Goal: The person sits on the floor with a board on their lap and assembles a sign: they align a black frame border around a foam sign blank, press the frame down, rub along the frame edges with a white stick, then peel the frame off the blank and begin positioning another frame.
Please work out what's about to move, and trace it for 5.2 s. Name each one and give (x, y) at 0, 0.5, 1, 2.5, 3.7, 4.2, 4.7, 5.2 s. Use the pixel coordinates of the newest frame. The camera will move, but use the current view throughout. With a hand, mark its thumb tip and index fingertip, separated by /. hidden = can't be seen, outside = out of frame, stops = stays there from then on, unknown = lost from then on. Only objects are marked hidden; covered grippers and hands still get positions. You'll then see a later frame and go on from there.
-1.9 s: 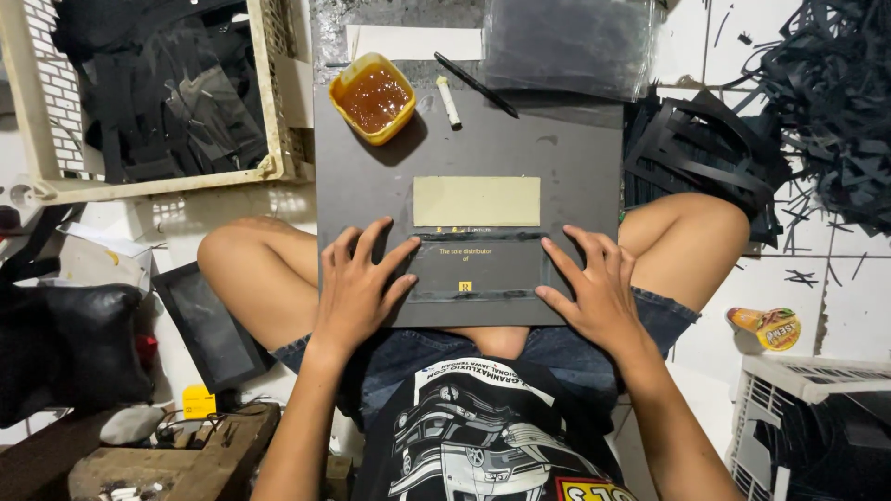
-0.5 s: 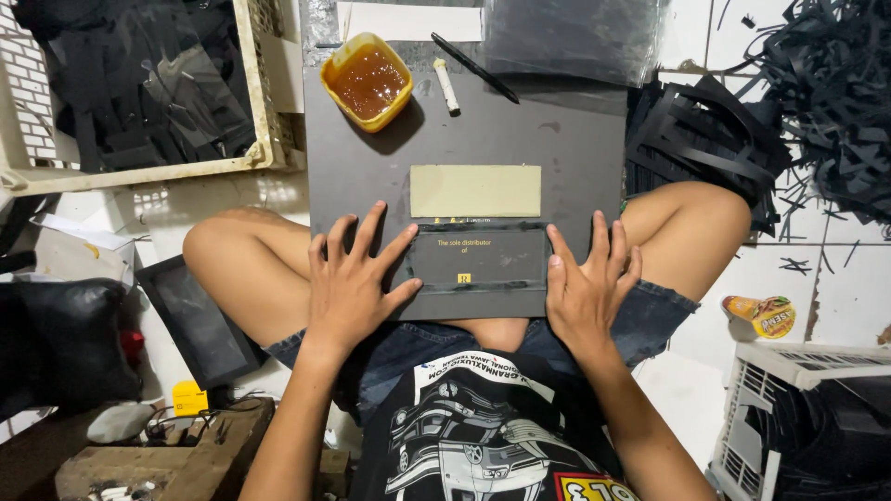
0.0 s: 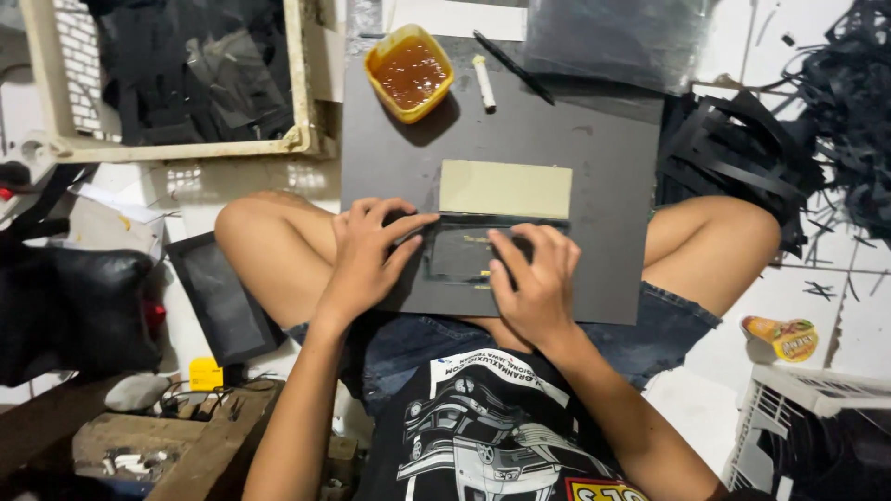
black frame with clear window: (496, 250) (492, 248) (492, 247) (493, 283) (493, 256) (492, 253) (488, 250) (498, 251)
left hand: (420, 241)/(438, 220) (421, 215)/(410, 197) (421, 214)/(410, 196) (428, 308)/(440, 288) (425, 256)/(434, 233) (543, 264)/(564, 241) (534, 254)/(565, 227) (402, 224)/(420, 208)
right hand: (492, 260)/(490, 232) (435, 247)/(424, 223) (435, 301)/(416, 279) (561, 320)/(558, 309) (569, 256)/(564, 228) (575, 261)/(566, 239) (561, 310)/(550, 293) (562, 291)/(582, 259)

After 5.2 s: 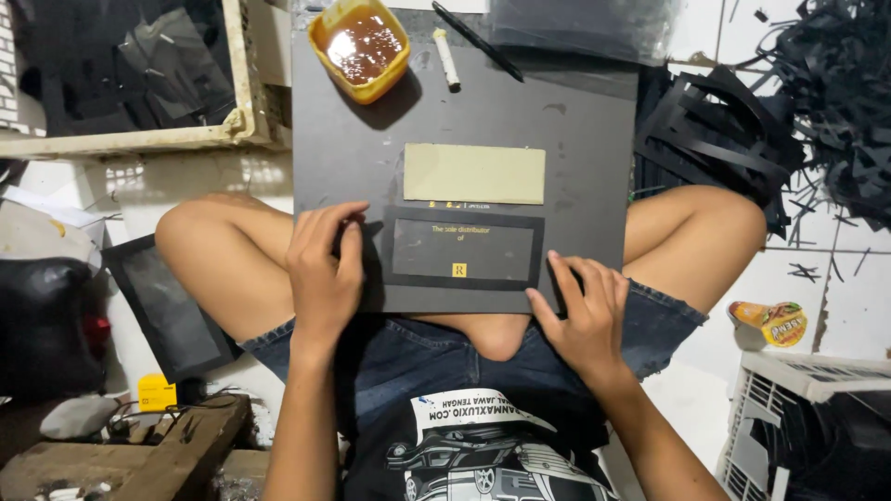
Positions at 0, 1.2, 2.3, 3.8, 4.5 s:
left hand: (354, 224)/(371, 206) (374, 212)/(355, 206) (376, 211)/(365, 198) (387, 268)/(383, 227) (389, 273)/(375, 223)
right hand: (531, 287)/(549, 253) (387, 294)/(362, 273) (550, 236)/(528, 211) (476, 310)/(449, 277) (551, 299)/(525, 271)

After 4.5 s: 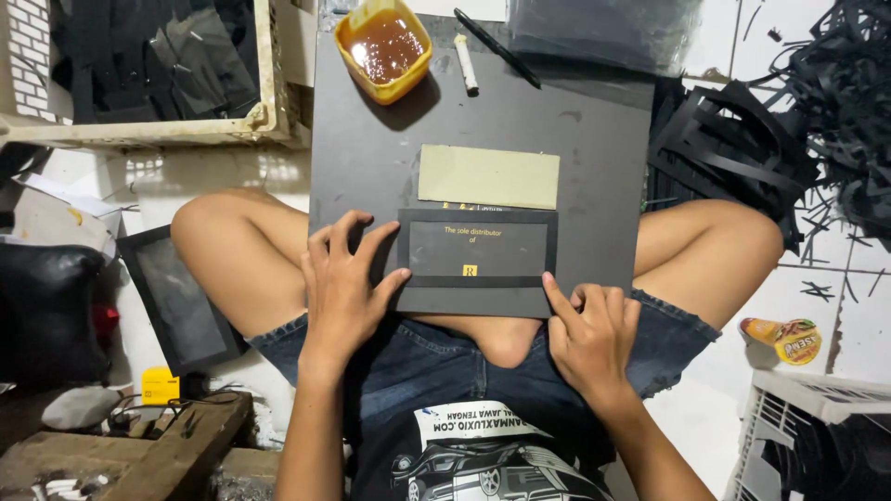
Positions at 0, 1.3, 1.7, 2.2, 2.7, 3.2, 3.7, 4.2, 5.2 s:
black frame with clear window: (477, 249) (478, 264) (489, 249) (444, 240) (133, 325) (163, 324) (163, 319) (158, 323) (127, 322)
left hand: (407, 276)/(397, 225) (393, 239)/(385, 207) (398, 239)/(390, 211) (357, 248)/(345, 223) (157, 398)/(145, 390) (220, 382)/(206, 389) (216, 382)/(196, 391) (214, 387)/(190, 393) (181, 348)/(116, 358)
right hand: (565, 310)/(540, 281) (573, 241)/(561, 225) (590, 229)/(583, 212) (547, 223)/(550, 186) (173, 235)/(154, 215) (149, 252)/(139, 250) (162, 244)/(152, 243) (169, 234)/(155, 239) (140, 203)/(117, 203)

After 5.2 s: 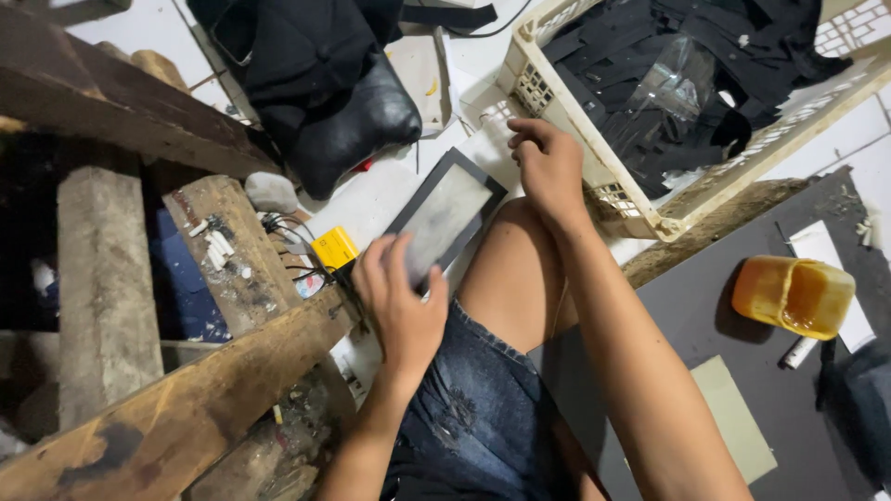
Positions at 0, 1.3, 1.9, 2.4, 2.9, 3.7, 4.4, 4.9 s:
black frame with clear window: (441, 217) (435, 228) (433, 219) (429, 220) (437, 225) (478, 223) stops
left hand: (437, 268)/(413, 233) (474, 236)/(468, 162) (432, 265)/(378, 230) (421, 292)/(378, 272) (424, 302)/(370, 277) (597, 356)/(603, 361) outside outside
right hand: (527, 151)/(510, 127) (524, 168)/(510, 148) (493, 178)/(484, 156) (478, 187)/(478, 162) (493, 182)/(496, 149) outside/(746, 490) outside outside

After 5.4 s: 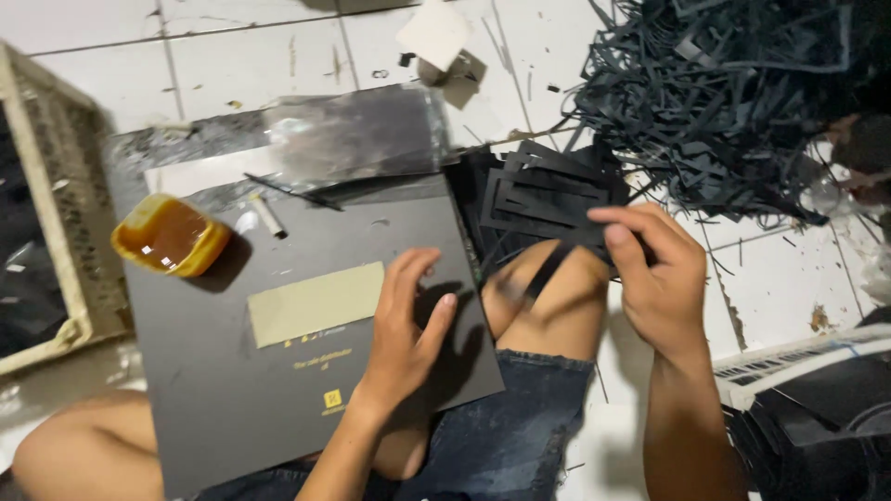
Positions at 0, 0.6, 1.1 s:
black cut-out frame border: (550, 250) (336, 376) (341, 371)
left hand: (449, 293)/(439, 251) (250, 417)/(237, 389) (259, 402)/(235, 369)
right hand: (609, 225)/(589, 216) (399, 319)/(398, 286) (401, 369)/(396, 341)

